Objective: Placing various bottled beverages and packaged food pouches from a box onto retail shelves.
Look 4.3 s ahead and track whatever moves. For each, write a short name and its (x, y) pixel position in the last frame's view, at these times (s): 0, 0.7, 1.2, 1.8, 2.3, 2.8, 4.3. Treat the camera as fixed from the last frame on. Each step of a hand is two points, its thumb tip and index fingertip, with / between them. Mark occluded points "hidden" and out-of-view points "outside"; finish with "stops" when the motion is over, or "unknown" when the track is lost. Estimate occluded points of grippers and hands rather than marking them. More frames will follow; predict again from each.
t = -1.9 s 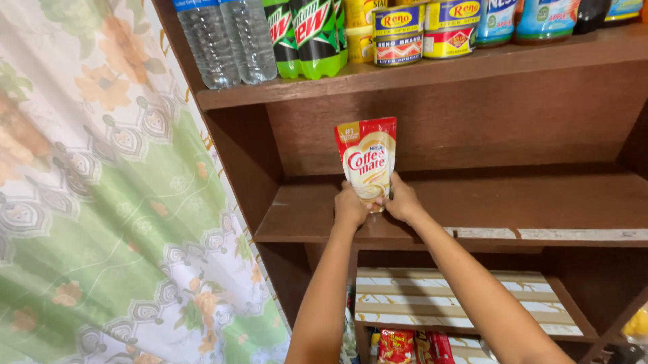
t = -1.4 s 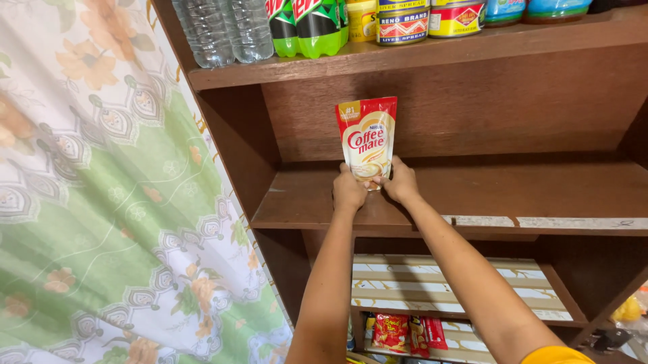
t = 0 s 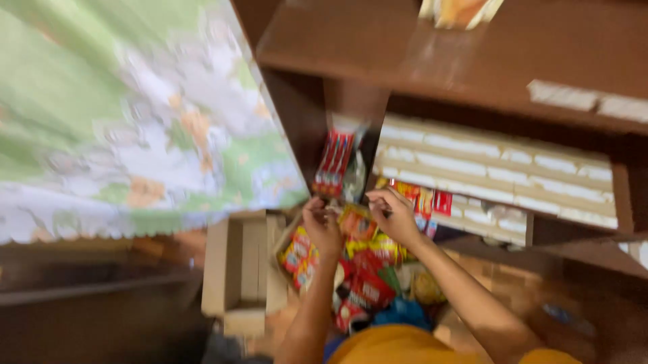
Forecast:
Coffee mate creamer pouch: (342, 273) (336, 276) (336, 281) (349, 235) (359, 244) (365, 230) (361, 221)
red Great Taste coffee pouch: (364, 296) (364, 296) (364, 296) (364, 296) (364, 296) (335, 248) (318, 230)
left hand: (329, 208)/(319, 199) (331, 281)/(324, 269) (327, 280)/(316, 262) (343, 259)/(333, 254) (358, 294)/(355, 261) (327, 244)/(333, 235) (365, 248)/(333, 206)
right hand: (374, 203)/(370, 193) (354, 288)/(354, 282) (356, 289)/(357, 289) (363, 252)/(365, 244) (367, 253)/(370, 248) (373, 241)/(369, 244) (363, 242)/(359, 222)

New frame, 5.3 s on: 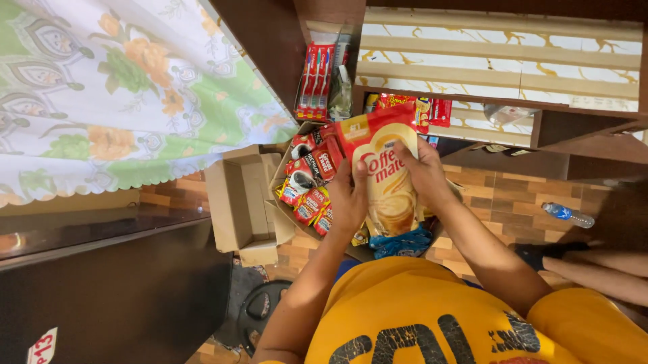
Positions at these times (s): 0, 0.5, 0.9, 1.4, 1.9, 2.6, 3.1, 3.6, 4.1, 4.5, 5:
Coffee mate creamer pouch: (384, 172) (385, 191) (377, 151) (374, 170) (372, 144) (374, 168) (379, 182) (383, 202) (377, 178) (375, 156) (375, 171)
left hand: (360, 163)/(362, 167) (370, 168)/(361, 161) (363, 154)/(359, 150) (383, 191)/(357, 146) (369, 179)/(366, 157) (366, 167)/(359, 159) (353, 165)/(357, 172) (361, 166)/(365, 170) (373, 181)/(369, 171) (378, 198)/(362, 163) (369, 188)/(363, 176)
right hand: (398, 144)/(389, 139) (398, 158)/(390, 157) (390, 164)/(380, 159) (386, 171)/(375, 169) (389, 188)/(388, 144) (385, 166)/(376, 163) (389, 162)/(380, 163) (391, 169)/(380, 164) (389, 168)/(374, 171) (388, 180)/(376, 171) (380, 186)/(382, 160)

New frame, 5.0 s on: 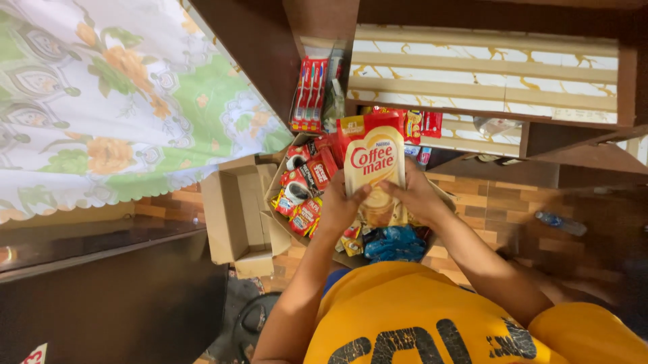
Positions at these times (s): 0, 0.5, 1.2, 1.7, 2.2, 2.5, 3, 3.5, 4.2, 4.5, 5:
Coffee mate creamer pouch: (375, 168) (417, 78) outside outside outside outside outside outside outside outside hidden
left hand: (370, 186)/(363, 173) (403, 114)/(392, 70) outside outside outside outside outside outside outside outside (288, 129)/(287, 125)
right hand: (380, 183)/(382, 157) (420, 132)/(440, 61) outside outside outside outside outside outside outside outside (339, 143)/(340, 128)

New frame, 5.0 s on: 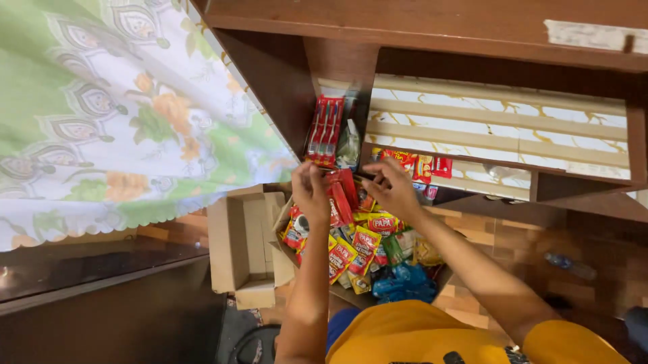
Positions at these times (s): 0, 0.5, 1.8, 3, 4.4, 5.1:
red Great Taste coffee pouch: (332, 206) (327, 205) (355, 193) (373, 193) stops
left hand: (315, 167)/(313, 163) (334, 202)/(329, 198) (351, 191)/(344, 184) (360, 186)/(364, 180) (375, 228)/(367, 206) (357, 205)/(363, 213)
right hand: (364, 183)/(365, 170) (346, 215)/(345, 196) (367, 178)/(364, 165) (397, 207)/(389, 184) (387, 226)/(378, 201) (384, 197)/(377, 198)

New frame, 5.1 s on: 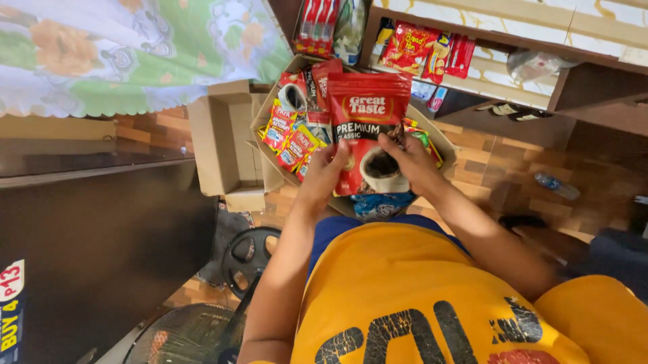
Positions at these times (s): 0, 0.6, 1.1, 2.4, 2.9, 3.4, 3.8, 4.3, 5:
red Great Taste coffee pouch: (369, 133) (366, 163) (354, 149) (422, 52) outside outside outside outside outside
left hand: (350, 145)/(356, 154) (352, 151)/(344, 156) (315, 134)/(338, 141) (410, 137)/(399, 89) outside outside outside outside outside
right hand: (383, 137)/(374, 138) (389, 133)/(381, 145) (386, 126)/(373, 144) (443, 105)/(439, 78) outside outside outside outside outside

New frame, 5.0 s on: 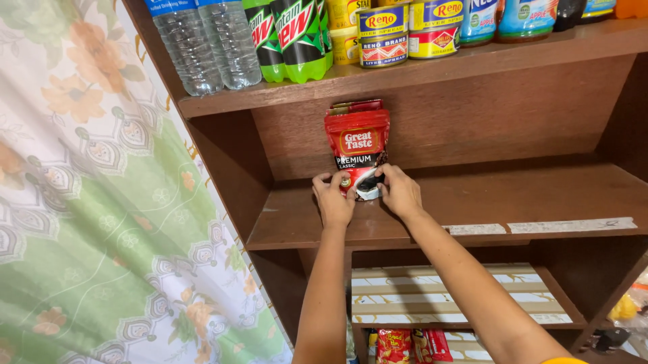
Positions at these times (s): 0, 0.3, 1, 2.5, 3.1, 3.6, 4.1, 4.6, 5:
red Great Taste coffee pouch: hidden hidden hidden outside outside outside (378, 338) (384, 323) (383, 337)
left hand: (353, 190)/(347, 176) (350, 191)/(349, 183) (331, 213)/(329, 207) outside/(336, 355) (363, 355)/(366, 360) (370, 359)/(356, 335) outside/(348, 326) (370, 346)/(365, 333) (352, 320)/(356, 320)
right hand: (380, 186)/(380, 174) (379, 188)/(379, 179) (387, 183)/(393, 179) outside (385, 361)/outside (382, 348)/(375, 350) (390, 360)/(383, 331) (395, 315)/(388, 301) (400, 311)/(393, 312)

